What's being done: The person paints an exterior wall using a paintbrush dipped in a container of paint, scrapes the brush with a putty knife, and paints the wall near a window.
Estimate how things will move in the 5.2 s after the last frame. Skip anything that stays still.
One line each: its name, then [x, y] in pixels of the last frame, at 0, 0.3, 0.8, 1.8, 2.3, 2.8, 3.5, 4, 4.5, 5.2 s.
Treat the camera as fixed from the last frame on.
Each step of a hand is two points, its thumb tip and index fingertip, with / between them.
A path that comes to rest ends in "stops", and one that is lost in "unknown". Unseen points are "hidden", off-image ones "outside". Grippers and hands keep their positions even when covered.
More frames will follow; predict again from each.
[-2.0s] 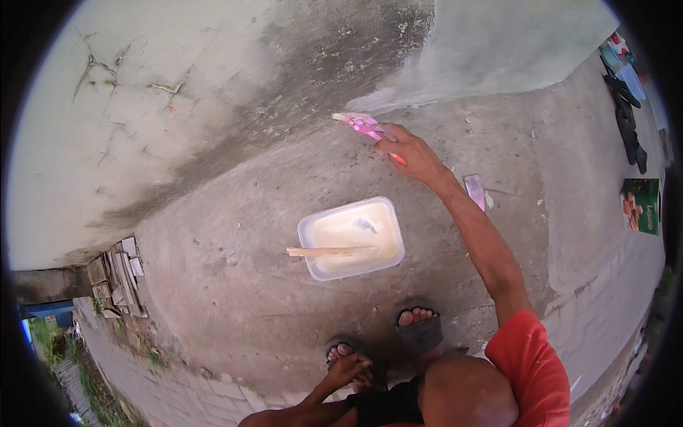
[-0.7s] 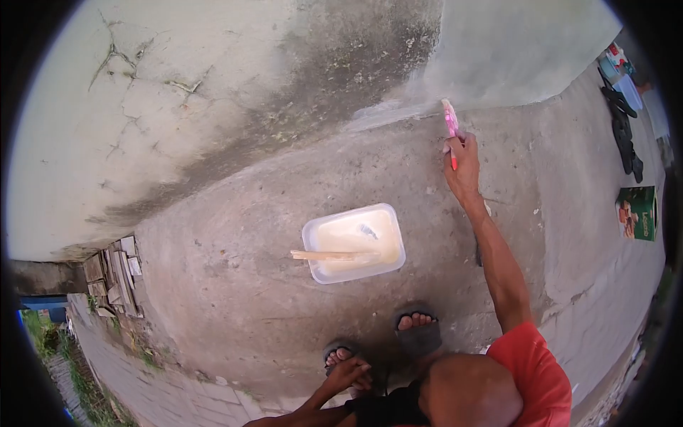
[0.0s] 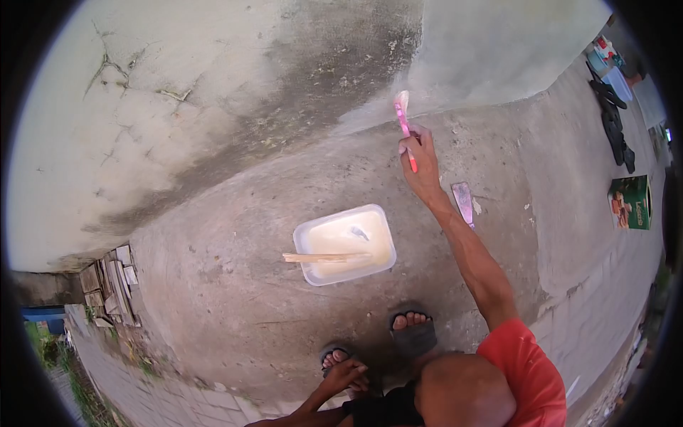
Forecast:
pink paintbrush: [404, 125] [400, 116] [379, 117] [372, 131] [433, 112] [471, 107] [354, 239] [392, 231] [379, 262] [411, 144]
right hand: [405, 151]/[403, 146] [412, 144]/[411, 139] [397, 147]/[393, 144] [395, 153]/[391, 149] [435, 137]/[434, 135] [477, 122]/[479, 121] [366, 238]/[357, 231] [428, 213]/[416, 217] [413, 274]/[397, 264] [426, 181]/[430, 151]

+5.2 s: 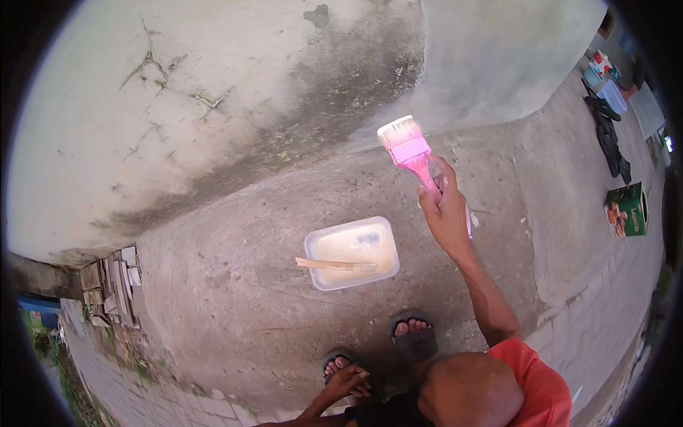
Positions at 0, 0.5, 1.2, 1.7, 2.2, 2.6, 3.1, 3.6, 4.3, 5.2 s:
pink paintbrush: [413, 157] [415, 132] [417, 108] [427, 129] [421, 130] [457, 72] [463, 148] [450, 163] [424, 77] [431, 92]
right hand: [426, 190]/[429, 163] [423, 152]/[424, 130] [424, 129]/[426, 109] [438, 145]/[437, 130] [434, 143]/[437, 131] [460, 100]/[467, 91] [476, 166]/[460, 155] [446, 160]/[449, 142] [431, 97]/[421, 82] [440, 111]/[429, 95]

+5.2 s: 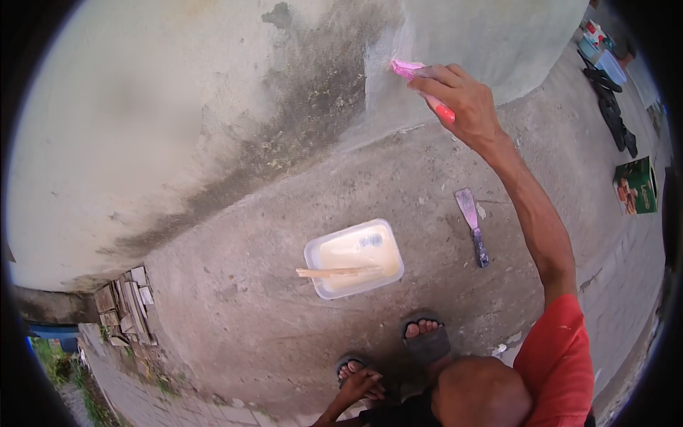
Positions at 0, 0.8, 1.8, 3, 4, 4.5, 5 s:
pink paintbrush: [418, 81] [430, 41] [389, 185] [378, 245] [390, 5] [378, 17] [389, 86]
right hand: [431, 101]/[416, 86] [440, 58]/[418, 41] [395, 196]/[382, 185] [385, 245]/[379, 238] [398, 4]/outside [392, 23]/[371, 12] [414, 102]/[391, 96]

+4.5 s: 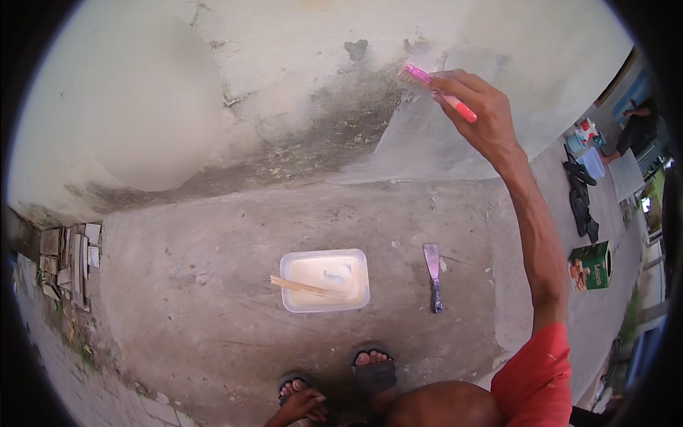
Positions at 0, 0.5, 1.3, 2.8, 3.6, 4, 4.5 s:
pink paintbrush: [435, 89] [414, 140] [488, 39] [441, 49] [450, 132] [286, 330] [274, 345]
right hand: [441, 97]/[433, 84] [428, 159]/[413, 149] [490, 49]/[483, 33] [450, 75]/[435, 61] [462, 159]/[461, 141] [307, 351]/[295, 348] [302, 372]/[284, 364]

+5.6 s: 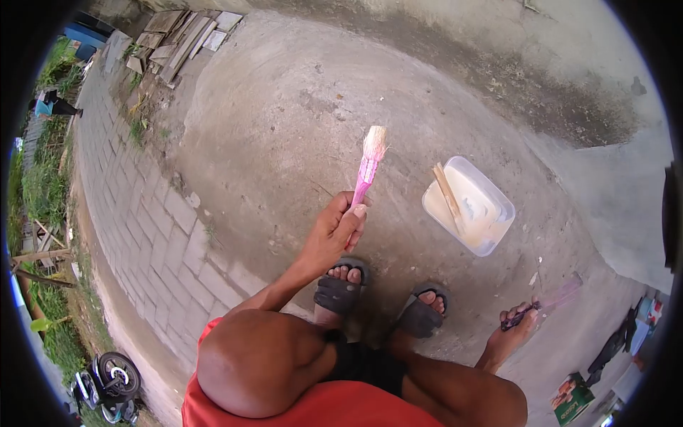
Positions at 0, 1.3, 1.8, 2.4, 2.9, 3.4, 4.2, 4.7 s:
pink paintbrush: [366, 176] [366, 237] [352, 244] [350, 238] [358, 237] [357, 233] [287, 227] [250, 228]
putty knife with dark handle: [541, 303] [388, 255] [400, 252] [551, 326] [496, 305] [379, 247] [364, 197] [355, 203]
left hand: [360, 208]/[369, 206] [344, 259]/[347, 252] [338, 260]/[339, 253] [333, 258]/[334, 252] [341, 256]/[339, 245] [334, 255]/[339, 242] [273, 254]/[276, 230] [249, 257]/[249, 244]
right hand: [541, 311]/[536, 298] [392, 274]/[403, 260] [402, 272]/[419, 256] [540, 342]/[520, 315] [494, 312]/[479, 308] [389, 269]/[397, 256] [369, 211]/[375, 213] [358, 215]/[367, 216]

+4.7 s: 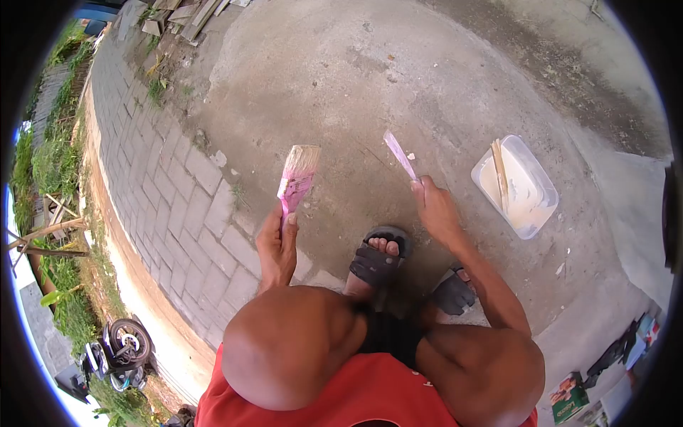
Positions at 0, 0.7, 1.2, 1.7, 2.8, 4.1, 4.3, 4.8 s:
pink paintbrush: [293, 190] [344, 166] [390, 172] [460, 222] [564, 222] [560, 233] [587, 241] [639, 205]
putty knife with dark handle: [409, 170] [431, 197] [502, 278] [536, 308] [522, 317] stops
left hand: [291, 222]/[291, 208] [335, 190]/[341, 182] [373, 197]/[373, 183] [448, 233]/[453, 228] [457, 286]/[462, 281] [411, 275]/[417, 270] stops
right hand: [412, 184]/[418, 185] [440, 221]/[441, 218] [494, 288]/[504, 283] [527, 312]/[540, 314] [572, 227]/[569, 220] [569, 263]/[566, 251] [591, 267]/[590, 258] [635, 213]/[643, 205]

